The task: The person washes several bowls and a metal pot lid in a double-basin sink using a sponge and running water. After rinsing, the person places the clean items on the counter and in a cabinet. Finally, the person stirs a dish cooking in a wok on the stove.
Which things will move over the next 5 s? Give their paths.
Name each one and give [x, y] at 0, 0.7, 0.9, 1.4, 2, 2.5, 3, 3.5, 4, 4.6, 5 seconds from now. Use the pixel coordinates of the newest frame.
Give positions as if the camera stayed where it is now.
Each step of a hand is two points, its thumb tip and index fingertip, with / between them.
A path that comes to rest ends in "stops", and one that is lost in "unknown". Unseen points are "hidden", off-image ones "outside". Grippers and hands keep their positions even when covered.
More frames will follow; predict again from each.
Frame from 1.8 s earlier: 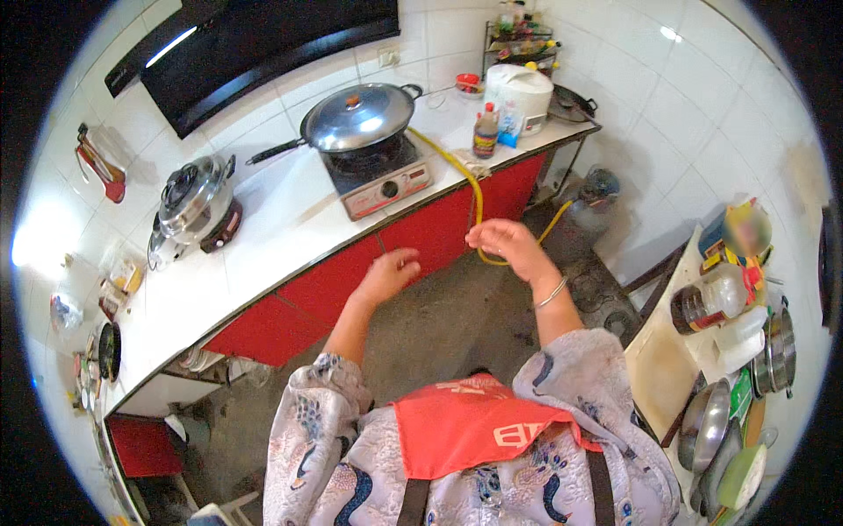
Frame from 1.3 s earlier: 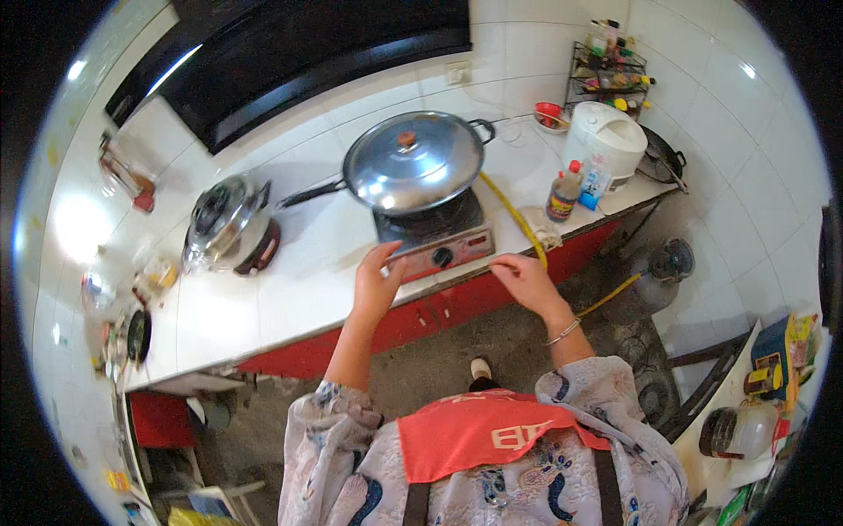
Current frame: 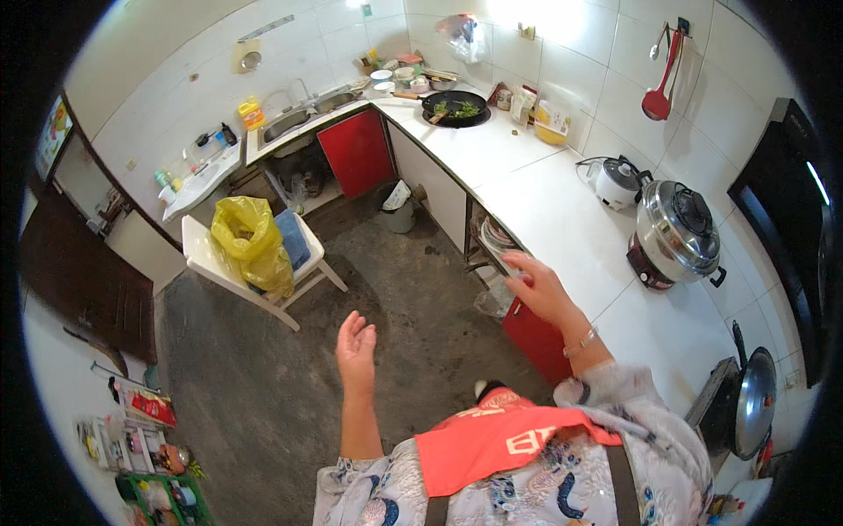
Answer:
metal spatula with wooden handle: [439, 113] [439, 113] [440, 108] [444, 99] [482, 103] [583, 471] outside outside hidden hidden hidden
round metal wok lid: [756, 401] [756, 401] [756, 401] [756, 401] [756, 401] [756, 401] [756, 401] [744, 405] [764, 452] hidden outside
left hand: [369, 330]/[354, 313] [344, 160]/[341, 158] [340, 166]/[339, 168] [343, 162]/[344, 163] [394, 165]/[400, 165] [577, 371]/[593, 366] [707, 443]/[723, 434] [757, 400]/[759, 393] [781, 437]/[783, 429] unknown
right hand: [511, 281]/[508, 259] [437, 131]/[437, 142] [443, 123]/[437, 129] [454, 122]/[457, 123] [464, 173]/[474, 178] [500, 465]/[515, 464] outside outside outside unknown

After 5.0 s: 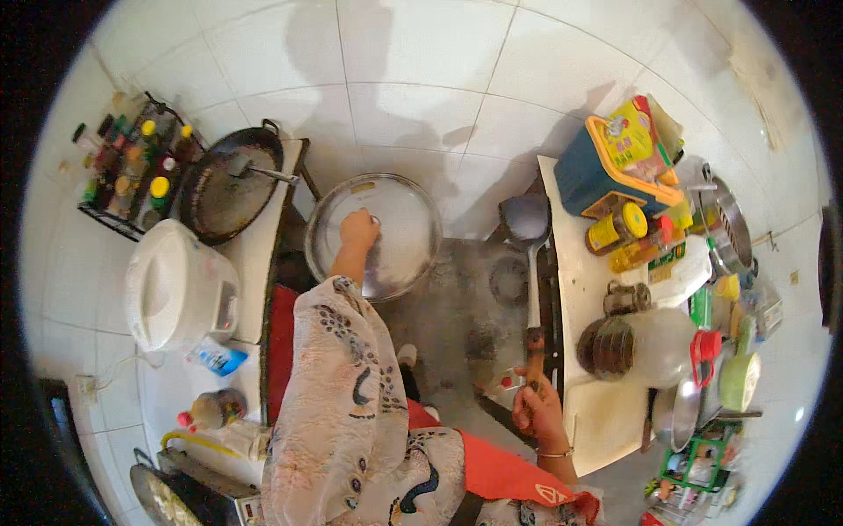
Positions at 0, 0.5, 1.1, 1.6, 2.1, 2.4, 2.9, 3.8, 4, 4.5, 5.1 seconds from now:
metal spatula with wooden handle: [533, 300] [476, 254] [434, 327] [235, 490] [172, 497] [168, 509] [173, 494] [151, 512] [146, 514] [199, 517] [185, 504]
left hand: [373, 220]/[365, 218] [372, 222]/[363, 216] [313, 371]/[287, 349] outside outside outside outside outside outside stops
right hand: [524, 389]/[520, 372] [485, 343]/[477, 326] [464, 410]/[451, 392] [327, 522]/[307, 509] [214, 514]/[186, 499] outside/[183, 515] [176, 498]/[182, 492] [162, 521]/[151, 511] [149, 522]/[145, 511] outside/[215, 525] [205, 516]/[204, 506]

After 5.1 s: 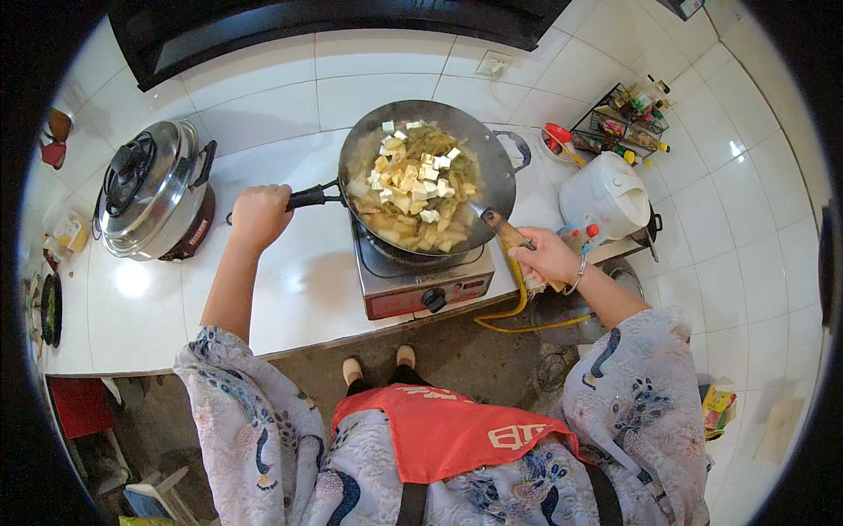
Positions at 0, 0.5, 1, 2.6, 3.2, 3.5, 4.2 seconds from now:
metal spatula with wooden handle: [487, 216] [492, 210] [497, 147] [505, 213] [541, 263] [471, 275] [467, 214]
right hand: [513, 252]/[507, 248] [552, 245]/[546, 227] [588, 168]/[574, 150] [601, 269]/[561, 239] [645, 306]/[618, 274] [527, 324]/[509, 292] [502, 254]/[498, 234]

